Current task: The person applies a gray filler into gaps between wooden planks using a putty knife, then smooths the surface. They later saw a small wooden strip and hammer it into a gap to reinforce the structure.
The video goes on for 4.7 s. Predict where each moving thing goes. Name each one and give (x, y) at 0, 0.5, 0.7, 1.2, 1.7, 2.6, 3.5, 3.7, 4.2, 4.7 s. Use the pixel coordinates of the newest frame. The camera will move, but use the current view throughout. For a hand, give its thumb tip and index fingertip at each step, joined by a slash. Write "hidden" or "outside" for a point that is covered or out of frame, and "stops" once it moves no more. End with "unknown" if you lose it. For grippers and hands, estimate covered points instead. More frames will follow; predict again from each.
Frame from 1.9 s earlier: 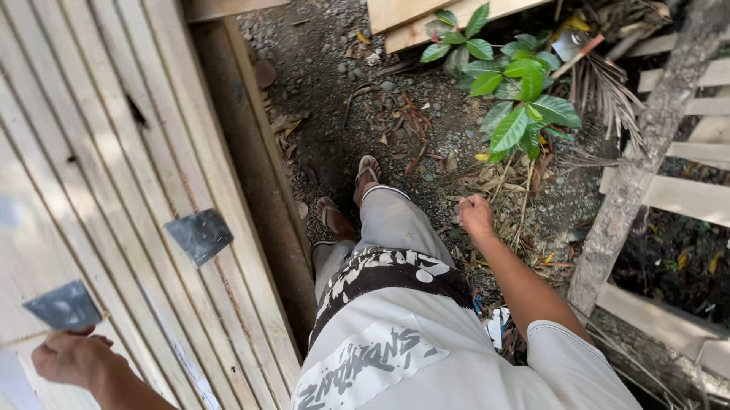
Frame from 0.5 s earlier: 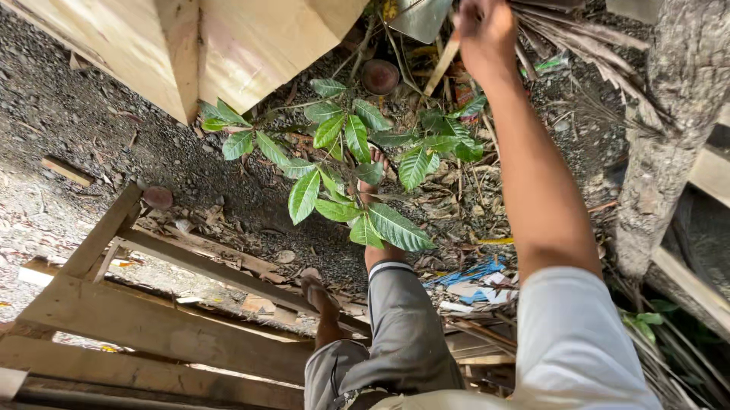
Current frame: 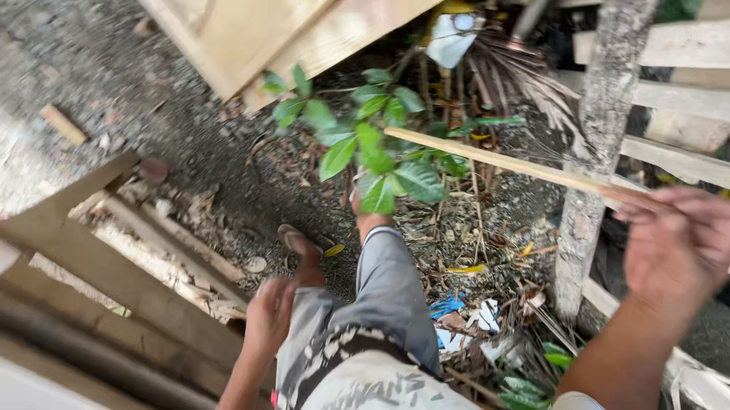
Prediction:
thin wooden strip with an orange end: (530, 170) outside outside outside outside outside outside outside outside outside
left hand: (290, 290)/(285, 291) (97, 406)/(109, 398) (64, 408)/(79, 397) outside/(55, 387) (10, 407)/(7, 387) (10, 395)/(14, 373) (13, 398)/(15, 375) (9, 402)/(14, 377) outside/(4, 399) outside
right hand: (663, 224)/(669, 219) (324, 353)/(324, 338) (224, 391)/(224, 357) (63, 404)/(88, 396) outside outside outside outside outside outside

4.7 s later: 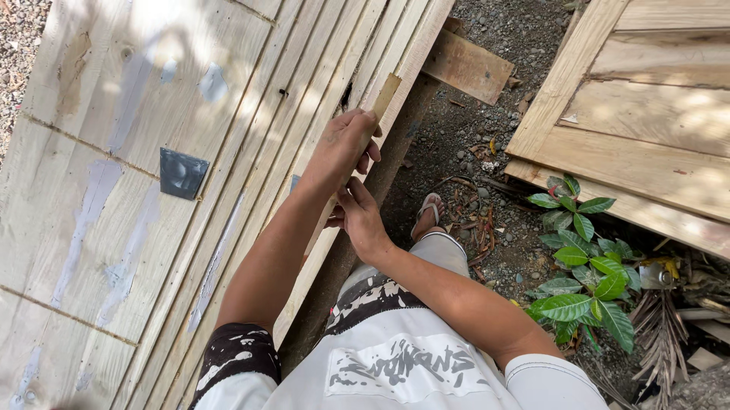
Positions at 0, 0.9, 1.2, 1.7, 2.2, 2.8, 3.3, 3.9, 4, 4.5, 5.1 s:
thin wooden strip with an orange end: (346, 177) (418, 200) (331, 189) (319, 167) (320, 167) (321, 165) (316, 167) (434, 50) (461, 18) outside outside
left hand: (371, 115)/(377, 136) (423, 145)/(437, 160) (349, 125)/(345, 138) (353, 114)/(338, 103) (351, 110)/(335, 102) (350, 111)/(338, 104) (346, 108)/(338, 108) outside/(438, 1) outside outside outside
right hand: (341, 188)/(332, 185) (585, 232)/(573, 234) (606, 156)/(596, 161) (606, 113)/(597, 121) (611, 85)/(602, 93) (597, 94)/(589, 101) (587, 97)/(579, 104) (627, 20)/(616, 30) outside/(631, 9) outside outside

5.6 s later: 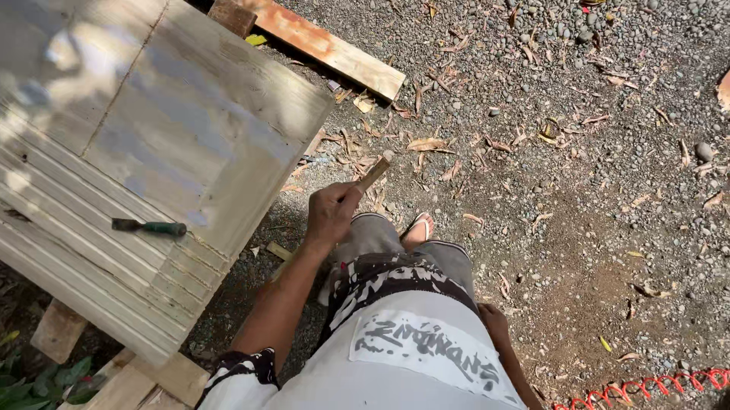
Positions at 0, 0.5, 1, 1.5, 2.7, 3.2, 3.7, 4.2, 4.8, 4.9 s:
thin wooden strip with an orange end: (325, 224) (390, 67) outside outside outside outside outside outside outside outside
left hand: (358, 192)/(361, 188) (411, 32)/(414, 42) outside outside outside outside outside outside outside outside
right hand: (481, 291)/(473, 294) (551, 72)/(544, 79) outside outside outside outside outside outside outside outside

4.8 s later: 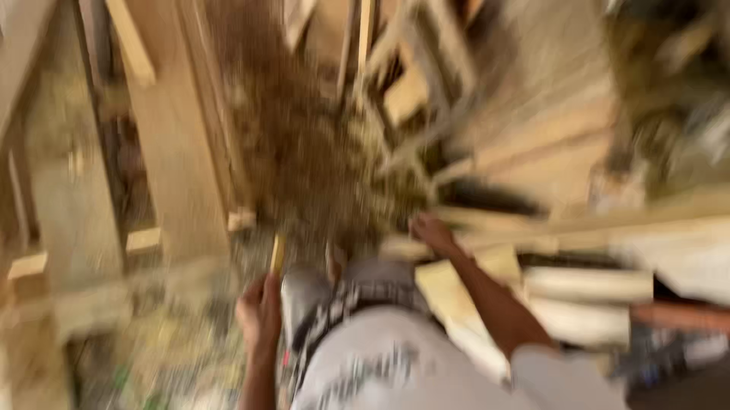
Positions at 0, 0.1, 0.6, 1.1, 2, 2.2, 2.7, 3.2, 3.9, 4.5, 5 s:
thin wooden strip with an orange end: (267, 298) (264, 271) (243, 79) (269, 42) outside outside outside outside (100, 3) (220, 222) (237, 232)
hand saw: hidden hidden hidden hidden outside outside outside outside outside (94, 25) (110, 150)
left hand: (269, 281)/(274, 283) (269, 243)/(273, 248) (254, 57)/(259, 69) (273, 30)/(274, 37) outside outside outside outside outside (173, 229)/(180, 223) (212, 243)/(220, 240)
right hand: (406, 256)/(406, 262) (415, 211)/(414, 218) (364, 161)/(365, 169) (480, 6)/(479, 8) outside outside outside (648, 154)/(645, 159) (186, 4)/(161, 39) (126, 23)/(132, 20) (123, 99)/(117, 98)

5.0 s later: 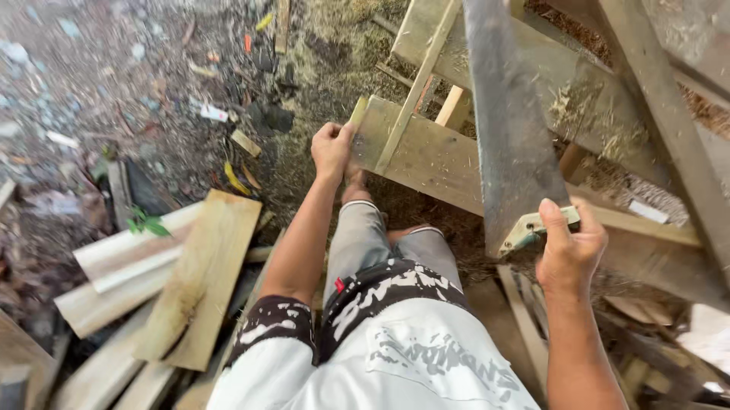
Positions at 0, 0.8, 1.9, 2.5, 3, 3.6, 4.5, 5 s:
thin wooden strip with an orange end: (340, 154) (361, 158) (370, 166) (373, 175) (376, 172) (379, 175) (375, 176) (374, 171)
hand saw: (511, 131) (445, 138) (413, 113) (359, 103) (350, 94) (377, 102) (360, 97) (371, 102)
left hand: (349, 120)/(348, 130) (372, 109)/(369, 109) (390, 129)/(380, 126) (394, 136)/(382, 128) (401, 138)/(388, 132) (402, 140)/(390, 131) (395, 138)/(383, 132) (394, 129)/(381, 123)
right hand: (545, 205)/(553, 200) (488, 153)/(477, 132) (495, 149)/(467, 123) (429, 133)/(407, 110) (421, 127)/(402, 105) (459, 147)/(438, 123) (427, 132)/(407, 106) (440, 141)/(423, 116)

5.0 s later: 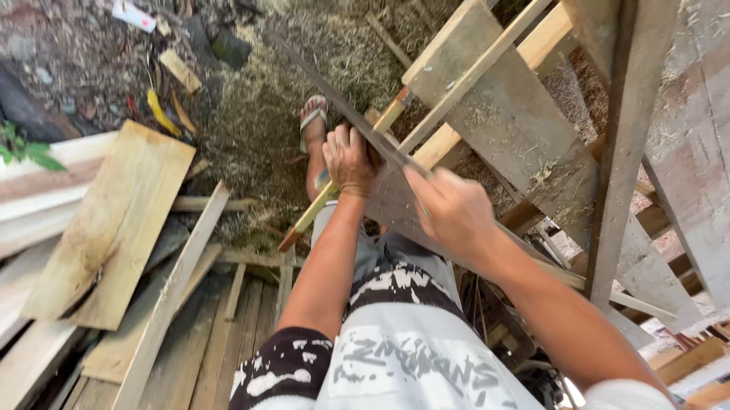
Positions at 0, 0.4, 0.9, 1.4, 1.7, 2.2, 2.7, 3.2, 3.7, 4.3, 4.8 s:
thin wooden strip with an orange end: (341, 177) (338, 174) (336, 175) (336, 170) (335, 136) (381, 189) (350, 226) (315, 269) (275, 318) (349, 266) hidden
hand saw: (359, 121) (348, 109) (363, 127) (493, 115) (460, 86) (456, 67) (456, 67) (456, 67) (456, 67) hidden hidden
small cut-off wood piece: hidden hidden hidden hidden hidden (412, 199) outside (305, 404) (271, 362) (368, 276) hidden
left hand: (373, 135)/(361, 125) (364, 136)/(351, 126) (363, 132)/(352, 124) (373, 128)/(362, 112) (351, 129)/(348, 109) (411, 189)/(416, 177) (302, 258)/(300, 247) (287, 223)/(280, 213) (273, 334)/(279, 327) (346, 272)/(355, 271) (370, 266)/(359, 254)
right hand: (423, 199)/(414, 171) (400, 178)/(390, 152) (416, 193)/(407, 169) (514, 185)/(524, 172) (476, 173)/(500, 165) (403, 196)/(406, 188) outside (301, 406)/(262, 395) (243, 408)/(282, 391) outside outside

